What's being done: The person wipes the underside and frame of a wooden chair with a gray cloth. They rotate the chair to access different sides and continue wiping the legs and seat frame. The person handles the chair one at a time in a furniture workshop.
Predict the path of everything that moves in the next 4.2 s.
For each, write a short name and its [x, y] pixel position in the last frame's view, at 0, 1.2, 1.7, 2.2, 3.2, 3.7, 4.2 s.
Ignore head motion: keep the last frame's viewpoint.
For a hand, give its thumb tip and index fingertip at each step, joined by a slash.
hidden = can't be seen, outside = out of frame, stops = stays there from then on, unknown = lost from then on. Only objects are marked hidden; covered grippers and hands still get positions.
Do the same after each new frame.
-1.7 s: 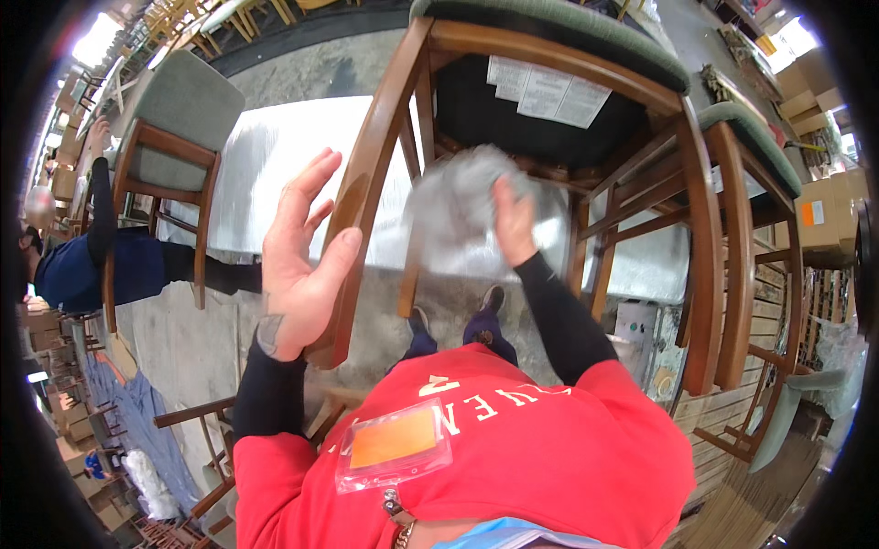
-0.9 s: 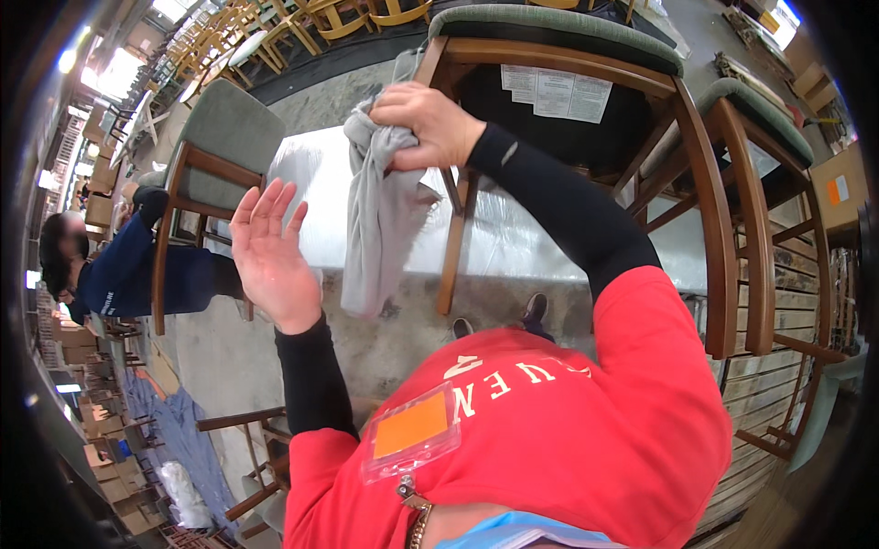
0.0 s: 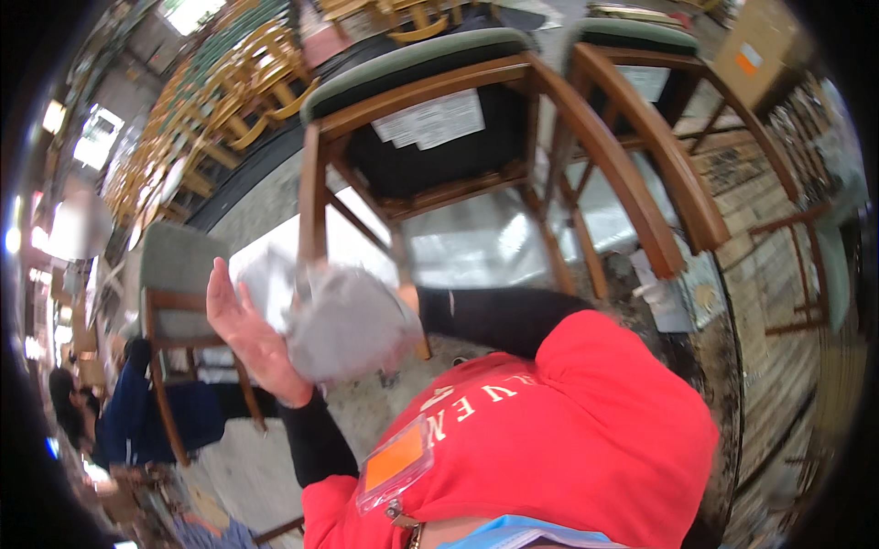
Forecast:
gray cloth: [343, 323] [604, 155] [625, 313] [560, 159] [550, 147] [428, 226] [395, 248]
left hand: [226, 337]/[211, 272] [395, 339]/[376, 316] [386, 340]/[373, 319] [374, 385]/[357, 346] [361, 379]/[346, 350] [386, 364]/[367, 333] [384, 372]/[368, 337]
right hand: [320, 323]/[297, 309] [633, 181]/[655, 131] [655, 290]/[648, 280] [585, 157]/[600, 133] [554, 130]/[597, 116] [438, 230]/[445, 199] [383, 259]/[392, 232]

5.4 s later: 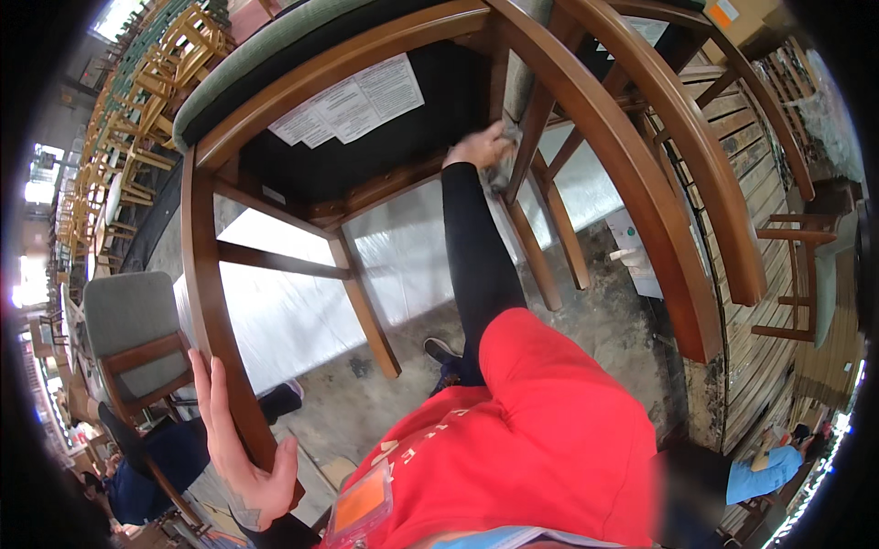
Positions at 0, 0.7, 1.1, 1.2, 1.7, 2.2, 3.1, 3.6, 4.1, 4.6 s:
gray cloth: [500, 145] [502, 85] [424, 59] [421, 80] [426, 51] [352, 58] [411, 11] [248, 141] [287, 165] [268, 167]
left hand: [284, 442]/[208, 358] [270, 444]/[230, 362] [263, 441]/[232, 360] [265, 445]/[233, 366] [264, 438]/[237, 362] [271, 431]/[243, 358] [269, 438]/[250, 369] [269, 445]/[257, 374] [254, 434]/[255, 378] [259, 435]/[260, 382]
right hand: [513, 119]/[514, 132] [475, 56]/[504, 57] [408, 53]/[422, 39] [438, 61]/[438, 51] [340, 56]/[359, 39] [279, 118]/[289, 100] [378, 26]/[399, 14] [241, 200]/[234, 183] [274, 213]/[267, 211] [266, 208]/[261, 208]

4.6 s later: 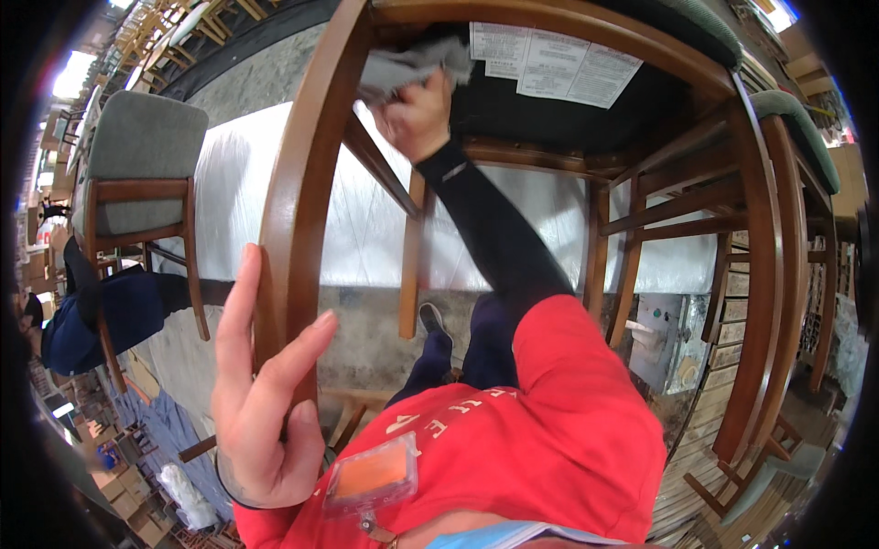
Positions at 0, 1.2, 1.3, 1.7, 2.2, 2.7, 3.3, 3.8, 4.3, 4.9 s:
gray cloth: [409, 69] [412, 85] [417, 67] [428, 147] [589, 173] [481, 159] [466, 188] [513, 200] [530, 181] [565, 163]
left hand: [288, 397]/[324, 330] [283, 397]/[326, 329] [286, 395]/[329, 330] [299, 396]/[317, 326] [295, 390]/[338, 328] [298, 398]/[321, 327] [307, 396]/[328, 327] [301, 414]/[305, 320] [302, 407]/[298, 310] [300, 402]/[296, 310]
right hand: [380, 109]/[375, 105] [383, 88]/[416, 66] [358, 80]/[390, 58] [402, 177]/[395, 167] [573, 187]/[566, 174] [458, 187]/[450, 182] [455, 201]/[457, 200] [550, 188]/[553, 182] [555, 177]/[565, 183] [571, 164]/[584, 160]

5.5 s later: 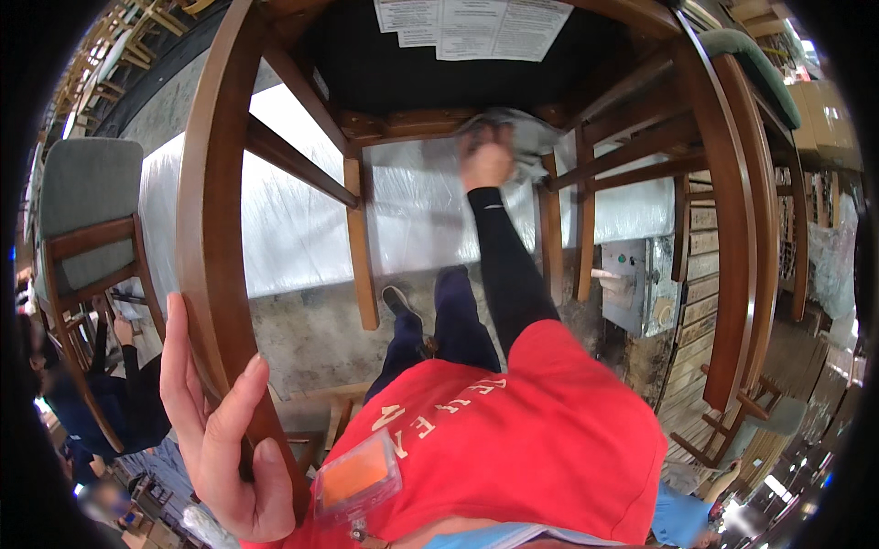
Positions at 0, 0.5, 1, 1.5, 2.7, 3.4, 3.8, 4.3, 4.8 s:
gray cloth: [508, 137] [552, 113] [521, 128] [531, 117] [511, 130] [507, 130] [439, 128] [505, 125] [401, 126]
right hand: [464, 132]/[480, 122] [527, 120]/[536, 103] [506, 134]/[520, 109] [525, 123]/[561, 96] [516, 128]/[547, 123] [516, 125]/[544, 107] [395, 133]/[406, 111] [464, 131]/[465, 107] [363, 135]/[373, 116]

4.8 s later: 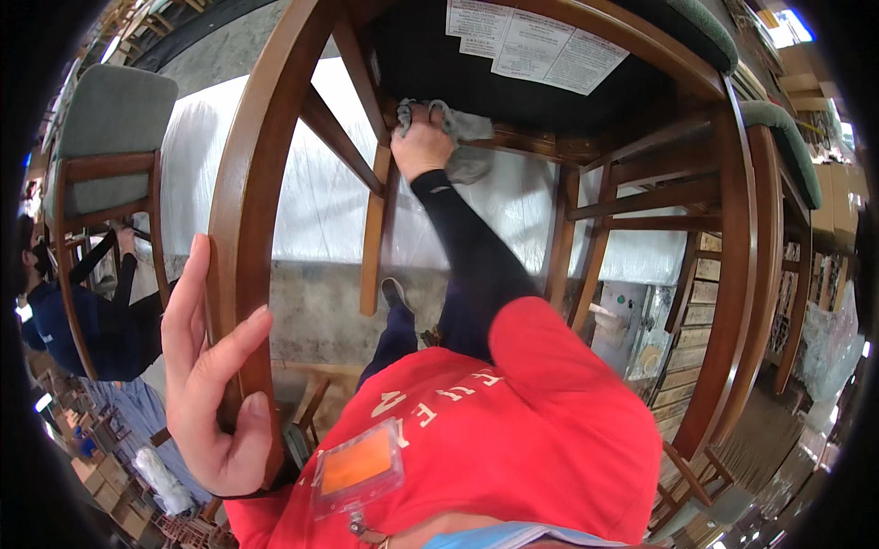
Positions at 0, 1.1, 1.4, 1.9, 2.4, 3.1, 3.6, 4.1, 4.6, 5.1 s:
gray cloth: [442, 126] [431, 123] [417, 127] [418, 130] [381, 77] [396, 67] [389, 102] [406, 19] [522, 64] [529, 78]
left hand: [251, 402]/[268, 321] [262, 404]/[272, 311] [265, 413]/[273, 312] [263, 411]/[271, 315] [251, 392]/[266, 306] [252, 400]/[265, 307] [260, 395]/[282, 351] [264, 412]/[287, 352] [250, 383]/[238, 256] [235, 378]/[213, 247]
right hand: [404, 126]/[417, 110] [417, 149]/[407, 141] [407, 144]/[398, 143] [417, 150]/[399, 145] [393, 32]/[416, 27] [374, 45]/[409, 28] [388, 66]/[418, 60] outside [599, 33]/[587, 27] [600, 57]/[584, 52]

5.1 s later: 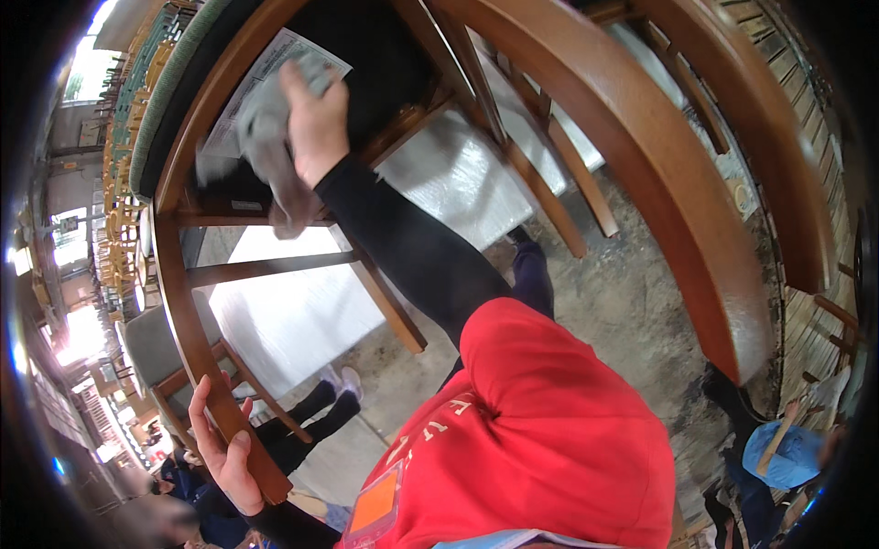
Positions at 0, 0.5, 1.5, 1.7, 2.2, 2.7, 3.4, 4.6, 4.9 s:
gray cloth: [275, 135] [330, 15] [377, 58] [432, 89] [361, 173] [352, 191] [431, 105] [287, 206] [217, 196]
left hand: [245, 444]/[204, 381] [238, 442]/[197, 375] [254, 456]/[220, 393] [254, 454]/[223, 394] [256, 456]/[224, 398] [269, 459]/[237, 400] [269, 458]/[237, 401] [265, 430]/[235, 381] [264, 428]/[233, 380]
right hand: [283, 65]/[290, 66] outside [391, 91]/[377, 45] [420, 124]/[423, 88] [384, 164]/[373, 136] [366, 197]/[352, 170] [404, 133]/[406, 111] [281, 211]/[285, 189] [200, 165]/[204, 164]

